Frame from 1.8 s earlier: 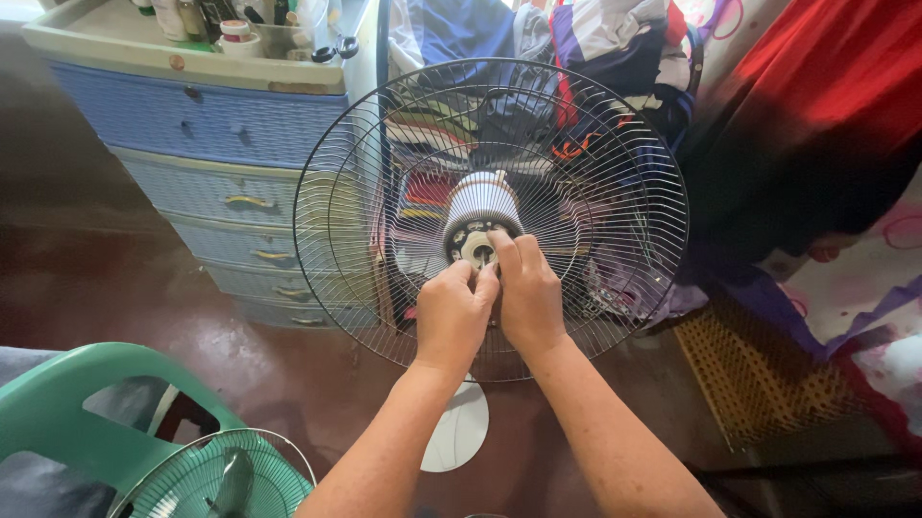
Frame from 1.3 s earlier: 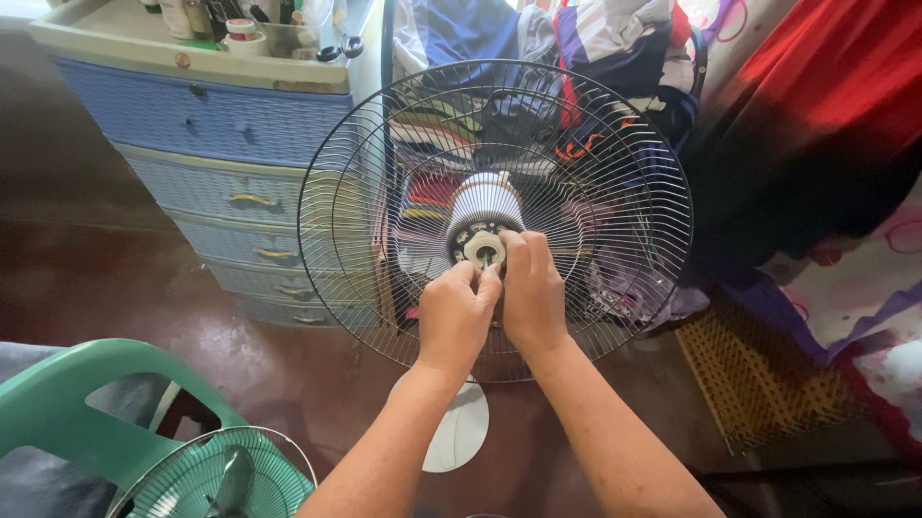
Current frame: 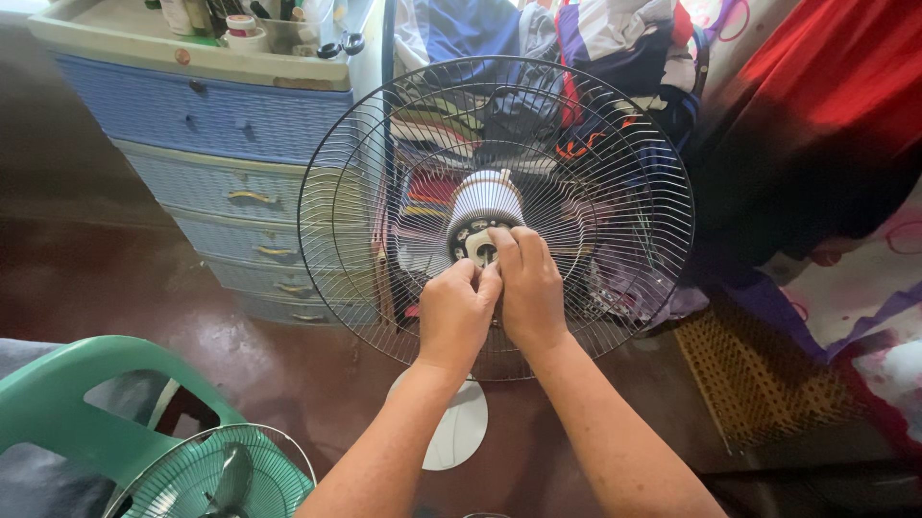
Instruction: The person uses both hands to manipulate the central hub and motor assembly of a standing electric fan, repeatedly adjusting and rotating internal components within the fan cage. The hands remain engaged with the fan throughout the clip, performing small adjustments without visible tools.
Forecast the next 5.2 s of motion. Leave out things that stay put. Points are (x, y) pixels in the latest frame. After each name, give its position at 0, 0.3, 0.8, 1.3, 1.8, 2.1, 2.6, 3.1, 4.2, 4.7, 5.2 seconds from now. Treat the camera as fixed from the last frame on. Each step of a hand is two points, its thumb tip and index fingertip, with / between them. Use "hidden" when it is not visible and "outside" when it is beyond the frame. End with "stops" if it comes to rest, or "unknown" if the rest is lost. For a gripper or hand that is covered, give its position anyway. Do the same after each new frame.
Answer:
left hand: (495, 264)/(482, 285) (495, 266)/(483, 288) (497, 267)/(482, 288) (496, 265)/(482, 286) (496, 265)/(481, 288) (495, 264)/(480, 288) (494, 266)/(481, 289) (496, 265)/(483, 287) (501, 262)/(484, 229) stops
right hand: (494, 264)/(496, 228) (496, 264)/(503, 230) (496, 267)/(497, 229) (495, 266)/(499, 229) (495, 269)/(492, 231) (496, 267)/(493, 231) (497, 269)/(503, 223) (495, 267)/(495, 230) (517, 267)/(517, 242) stops

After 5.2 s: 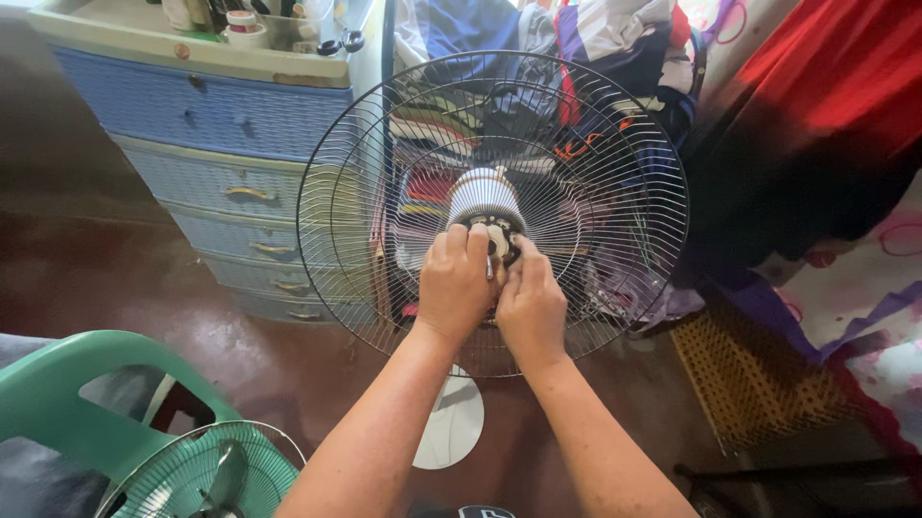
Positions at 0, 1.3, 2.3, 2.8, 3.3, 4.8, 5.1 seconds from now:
left hand: (497, 259)/(483, 232) (483, 266)/(498, 226) (485, 258)/(498, 225) (482, 260)/(498, 222) (484, 257)/(497, 223) (483, 262)/(507, 231) (490, 259)/(507, 233)

